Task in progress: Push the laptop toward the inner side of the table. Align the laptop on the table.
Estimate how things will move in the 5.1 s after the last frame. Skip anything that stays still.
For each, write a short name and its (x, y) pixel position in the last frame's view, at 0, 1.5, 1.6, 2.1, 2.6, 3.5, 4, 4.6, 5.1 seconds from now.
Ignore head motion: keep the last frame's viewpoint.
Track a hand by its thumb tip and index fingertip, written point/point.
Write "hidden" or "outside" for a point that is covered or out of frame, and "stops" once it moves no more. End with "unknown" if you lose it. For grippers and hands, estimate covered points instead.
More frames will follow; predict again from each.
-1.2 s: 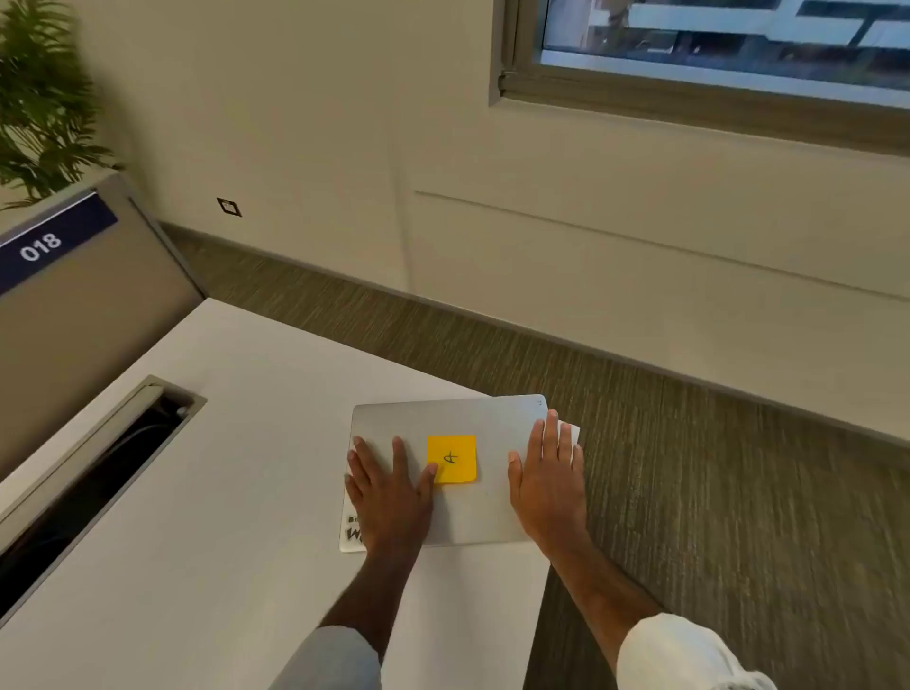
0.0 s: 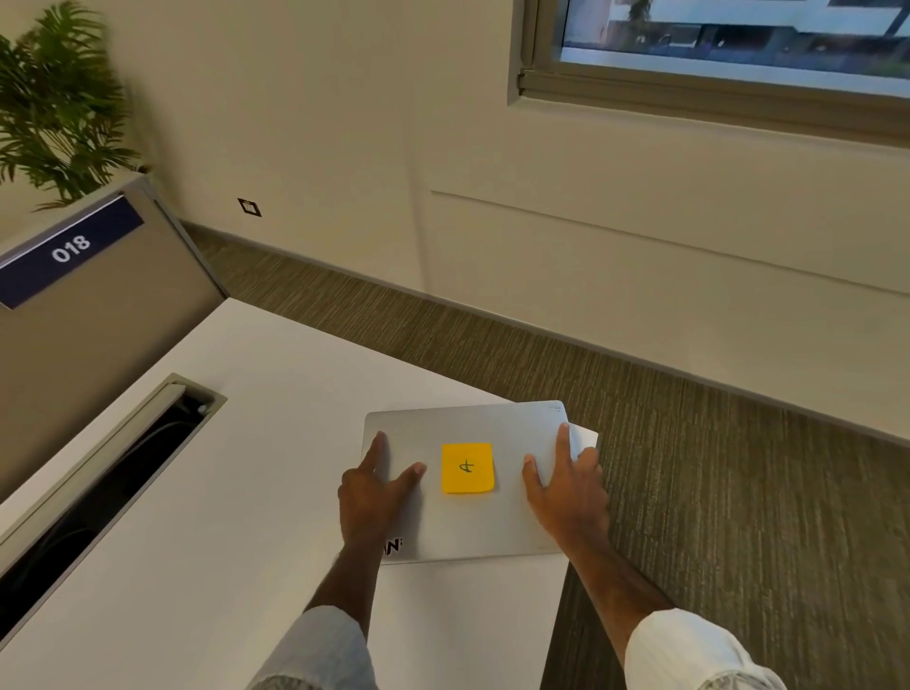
silver laptop with yellow sticky note: (468, 479) (302, 559) (275, 577) outside outside outside outside outside outside
left hand: (420, 463)/(376, 437) (233, 561)/(175, 527) (203, 581)/(140, 551) outside outside outside outside outside outside
right hand: (531, 457)/(571, 427) (373, 502)/(417, 445) (343, 517)/(391, 453) (187, 603)/(240, 516) outside/(88, 636) outside outside outside outside

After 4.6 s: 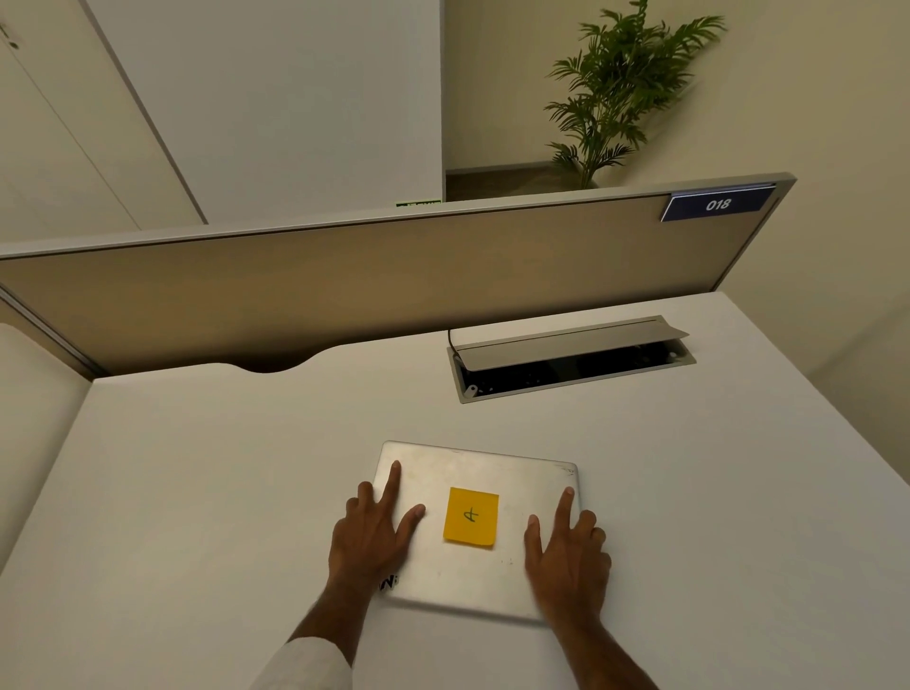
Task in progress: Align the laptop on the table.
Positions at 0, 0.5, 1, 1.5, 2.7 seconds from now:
silver laptop with yellow sticky note: (473, 528) (472, 528) (471, 532) (474, 532) (444, 535)
left hand: (418, 506)/(391, 460) (417, 516)/(387, 474) (418, 512)/(390, 470) (414, 499)/(392, 485) (365, 534)/(332, 503)
right hand: (534, 525)/(571, 503) (538, 521)/(575, 498) (540, 526)/(578, 495) (539, 530)/(573, 501) (496, 502)/(530, 469)

